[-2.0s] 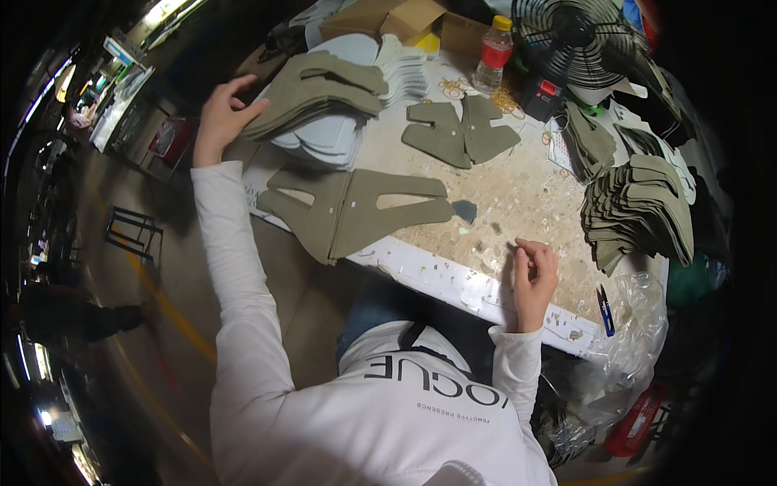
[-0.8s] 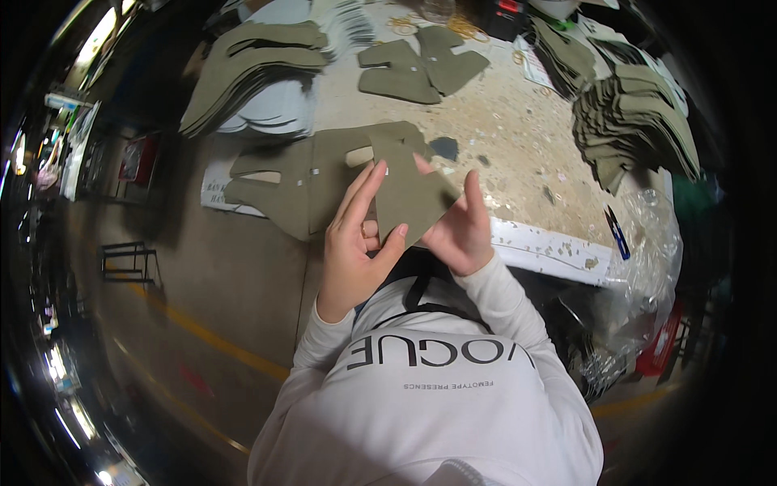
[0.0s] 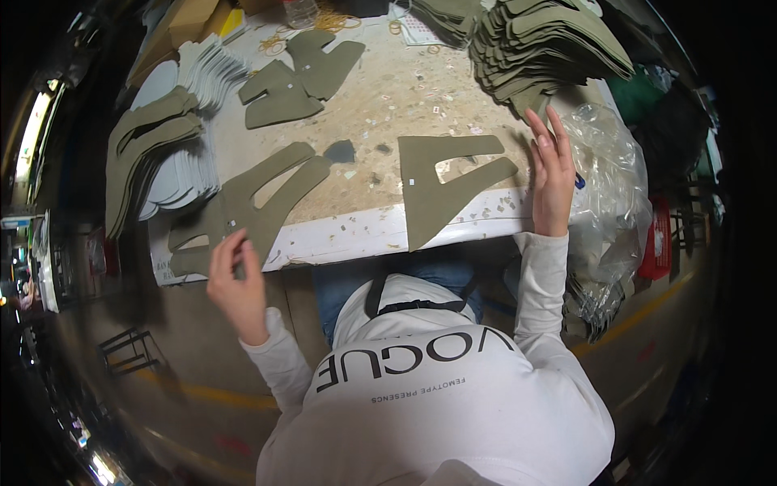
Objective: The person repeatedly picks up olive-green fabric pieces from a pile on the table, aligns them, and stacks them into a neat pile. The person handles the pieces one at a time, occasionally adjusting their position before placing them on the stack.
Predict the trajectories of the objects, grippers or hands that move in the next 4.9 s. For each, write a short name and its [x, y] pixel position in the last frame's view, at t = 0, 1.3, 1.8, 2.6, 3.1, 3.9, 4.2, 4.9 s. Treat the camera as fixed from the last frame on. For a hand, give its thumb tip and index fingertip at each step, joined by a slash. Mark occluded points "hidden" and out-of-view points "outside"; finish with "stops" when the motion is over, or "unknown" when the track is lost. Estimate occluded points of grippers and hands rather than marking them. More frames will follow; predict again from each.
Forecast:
large olive forked fabric piece: [209, 231] [354, 170] [365, 185] [372, 202] stops
small olive notched fabric piece: [279, 97] [279, 97] [279, 97] [279, 97] [284, 95] [273, 90] [299, 141] [369, 199]
small olive notched fabric piece: [323, 67] [323, 67] [323, 67] [323, 67] [327, 66] [384, 38] [461, 124] [421, 188]
left hand: [249, 247]/[244, 232] [370, 211]/[363, 200] [384, 248]/[387, 240] [236, 115]/[230, 113] [264, 118]/[248, 115] [249, 91]/[251, 68] [277, 141]/[278, 109] [365, 237]/[351, 202]
right hand: [538, 137]/[541, 109] [417, 253]/[411, 221] [433, 248]/[416, 226] [442, 98]/[437, 89] [353, 56]/[363, 44] [397, 15]/outside [465, 97]/[449, 63] [436, 228]/[440, 184]

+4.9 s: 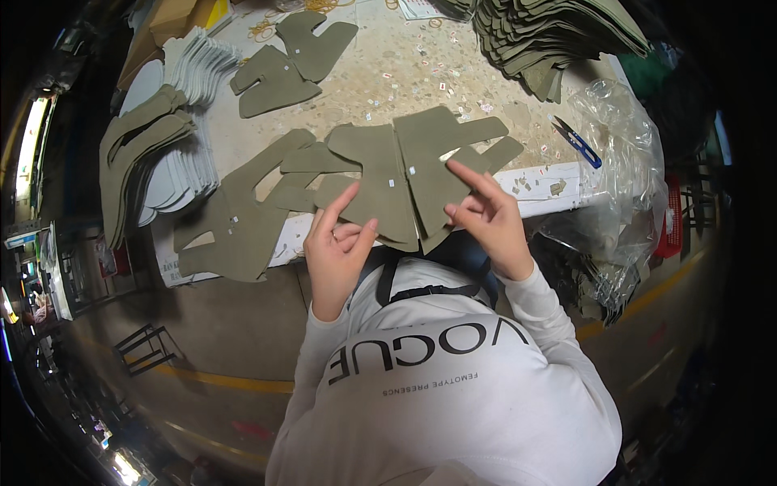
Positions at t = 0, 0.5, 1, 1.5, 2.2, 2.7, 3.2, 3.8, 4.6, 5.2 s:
large olive forked fabric piece: [467, 156] [467, 143] [460, 151] [359, 160] [348, 169] [355, 207] [320, 248] [334, 258] [330, 261] hidden
large olive forked fabric piece: [313, 164] [326, 165] [330, 163] [330, 163] [380, 208] [452, 198] [348, 208] [365, 215] [333, 182] [320, 223]
small olive notched fabric piece: [376, 185] [381, 193] [371, 161] [371, 161] [399, 197] [474, 186] [397, 175] [411, 183] hidden hidden
small olive notched fabric piece: [431, 170] [429, 183] [436, 177] [323, 190] [302, 197] [308, 210] [297, 213] [313, 222] [315, 225] hidden
left hand: [374, 225]/[357, 188] [370, 235]/[360, 208] [427, 206]/[411, 160] [304, 216]/[312, 157] [289, 225]/[278, 188] [290, 241]/[284, 205] [281, 238]/[264, 203] [305, 254]/[294, 214] [312, 247]/[296, 209] [312, 249]/[302, 208]
right hand: [449, 212]/[450, 165] [451, 231]/[451, 191] [454, 242]/[450, 215] [457, 213]/[452, 191] [419, 203]/[403, 162] [502, 192]/[464, 123] [426, 180]/[404, 141] [441, 194]/[419, 156] [353, 218]/[324, 185] [374, 173]/[356, 149]

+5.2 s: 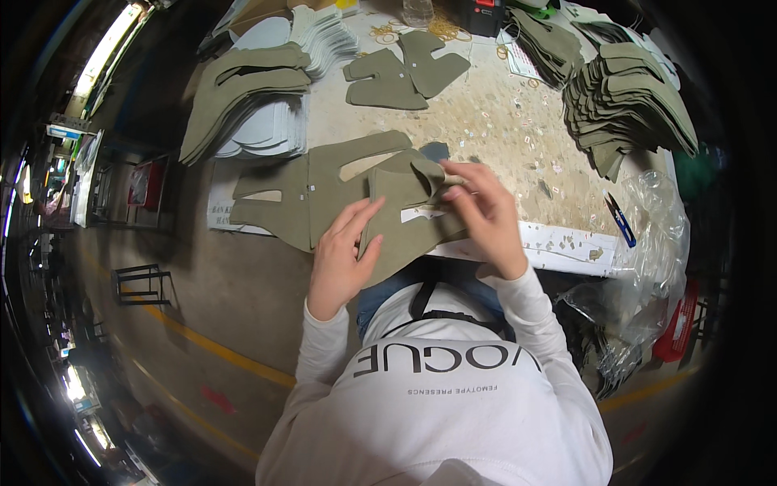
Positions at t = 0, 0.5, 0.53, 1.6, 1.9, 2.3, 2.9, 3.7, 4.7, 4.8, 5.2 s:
large olive forked fabric piece: [391, 219] [313, 111] [301, 96] [217, 87] stops
large olive forked fabric piece: [328, 180] [328, 180] [328, 180] [328, 180] [317, 182] [373, 199] [499, 193] [490, 199] [495, 198] [495, 192] [493, 189]
large olive forked fabric piece: [293, 198] [293, 198] [293, 198] [293, 198] [293, 198] [293, 198] [293, 198] [293, 198] [288, 201] [284, 193] [419, 177]
left hand: [376, 239]/[381, 200] [289, 97]/[328, 50] [269, 89]/[301, 39] [315, 209]/[303, 212] [325, 200]/[314, 190] [378, 223]/[365, 162] [484, 228]/[489, 190] [306, 236]/[295, 218] [267, 216]/[265, 210] [239, 196]/[237, 193] [453, 210]/[457, 203]
right hand: [454, 192]/[445, 166] [494, 177]/[487, 158] [494, 177]/[487, 158] [487, 184]/[478, 165] [485, 187]/[475, 172] [424, 202]/[365, 198] [598, 178]/[563, 149] [478, 211]/[480, 167] [486, 231]/[487, 196] [478, 248]/[478, 210] [483, 248]/[485, 224]

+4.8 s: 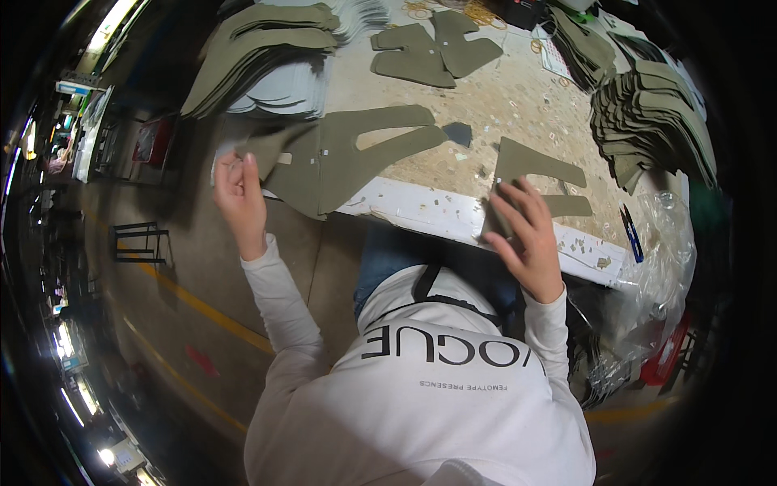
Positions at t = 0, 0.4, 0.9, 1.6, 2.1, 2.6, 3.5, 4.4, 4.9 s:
large olive forked fabric piece: [514, 182] [510, 179] [507, 192] [507, 185] [508, 191] [501, 194] stops
large olive forked fabric piece: [295, 156] [441, 155] [462, 196] [459, 187] [461, 190] [460, 194] stops
small olive notched fabric piece: [410, 56] [410, 56] [410, 56] [410, 56] [410, 56] [410, 56] [412, 58] [438, 76] [459, 169]
small olive notched fabric piece: [464, 46] [464, 46] [464, 46] [464, 46] [464, 46] [464, 46] [457, 50] [561, 107] [519, 176]
left hand: [247, 155]/[246, 152] [468, 195]/[474, 188] [430, 218]/[431, 201] [410, 186]/[408, 161] [451, 269]/[471, 231] [459, 258]/[476, 244] [393, 74]/[372, 59] [421, 60]/[424, 44] [446, 211]/[445, 178]
right hand: [489, 237]/[494, 198] [494, 238]/[499, 213] [491, 262]/[499, 241] [462, 235]/[459, 202] [498, 266]/[494, 227] [494, 266]/[487, 242] [488, 55]/[497, 51] [565, 86]/[554, 60] [522, 221]/[536, 187]

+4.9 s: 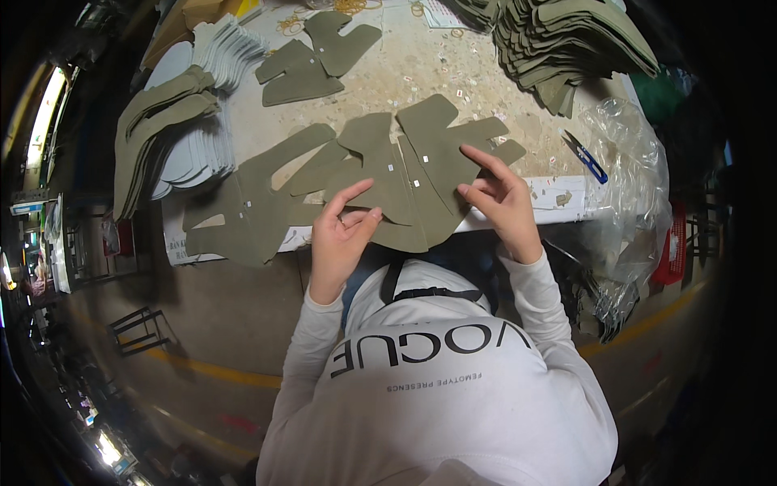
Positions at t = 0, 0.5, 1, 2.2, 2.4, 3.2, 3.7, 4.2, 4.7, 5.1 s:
large olive forked fabric piece: [447, 213] [475, 166] [469, 166] [345, 226] [345, 228] [419, 208] [367, 251] [383, 239] [421, 209] [431, 163]
large olive forked fabric piece: [395, 233] [326, 173] [327, 174] [373, 229] [370, 229] [469, 212] [388, 229] [409, 220] [493, 166] [389, 201]
small olive notched fabric piece: [374, 168] [386, 197] [387, 197] [388, 195] [387, 203] [518, 177] [452, 185] [465, 188] [533, 164] hidden
small olive notched fabric piece: [439, 148] [436, 182] [434, 184] [309, 212] [308, 213] [365, 207] [363, 212] [366, 210] [367, 209] [385, 236]
left hand: [377, 212]/[367, 180] [392, 244]/[377, 211] [360, 237]/[361, 219] [296, 235]/[290, 195] [299, 234]/[291, 194] [354, 230]/[353, 186] [326, 236]/[323, 204] [330, 231]/[328, 201] [345, 232]/[346, 197] [377, 233]/[378, 191]
right hand: [459, 191]/[462, 151] [449, 231]/[450, 194] [457, 247]/[453, 207] [416, 207]/[423, 145] [413, 229]/[401, 173] [540, 169]/[523, 123] [482, 176]/[465, 123] [487, 184]/[472, 154] [550, 164]/[537, 126] [405, 211]/[388, 177]

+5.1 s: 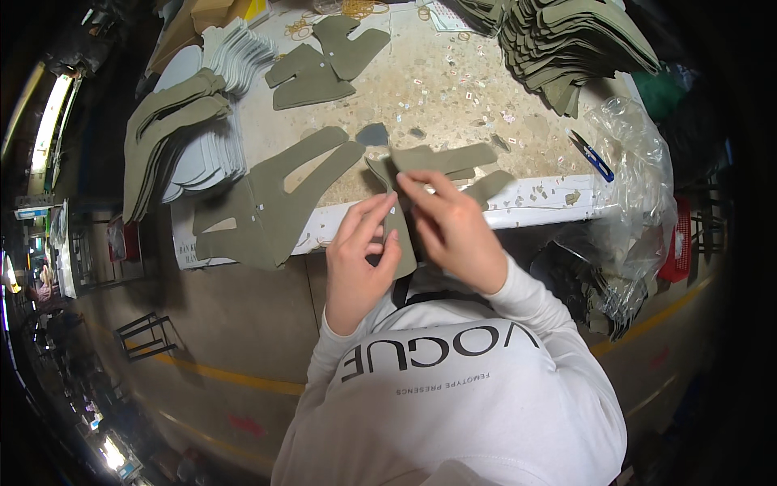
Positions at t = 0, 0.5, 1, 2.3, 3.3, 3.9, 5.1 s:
large olive forked fabric piece: [407, 200] [460, 205] [593, 5] outside stops
large olive forked fabric piece: [276, 200] [276, 200] [276, 200] [278, 195] [431, 167] [429, 163] [444, 176]
large olive forked fabric piece: [244, 222] [244, 222] [244, 222] [244, 222] [244, 222] [243, 223] [404, 187]
left hand: [391, 234]/[392, 192] [395, 220]/[394, 181] [387, 210]/[391, 191] [277, 212]/[263, 199] [258, 273]/[240, 241] [221, 252]/[217, 244] [404, 256]/[416, 233]
right hand: [419, 213]/[402, 178] [446, 201]/[417, 170] outside [388, 240]/[370, 231] [531, 125]/[534, 96] [445, 226]/[431, 201] [465, 232]/[457, 210]

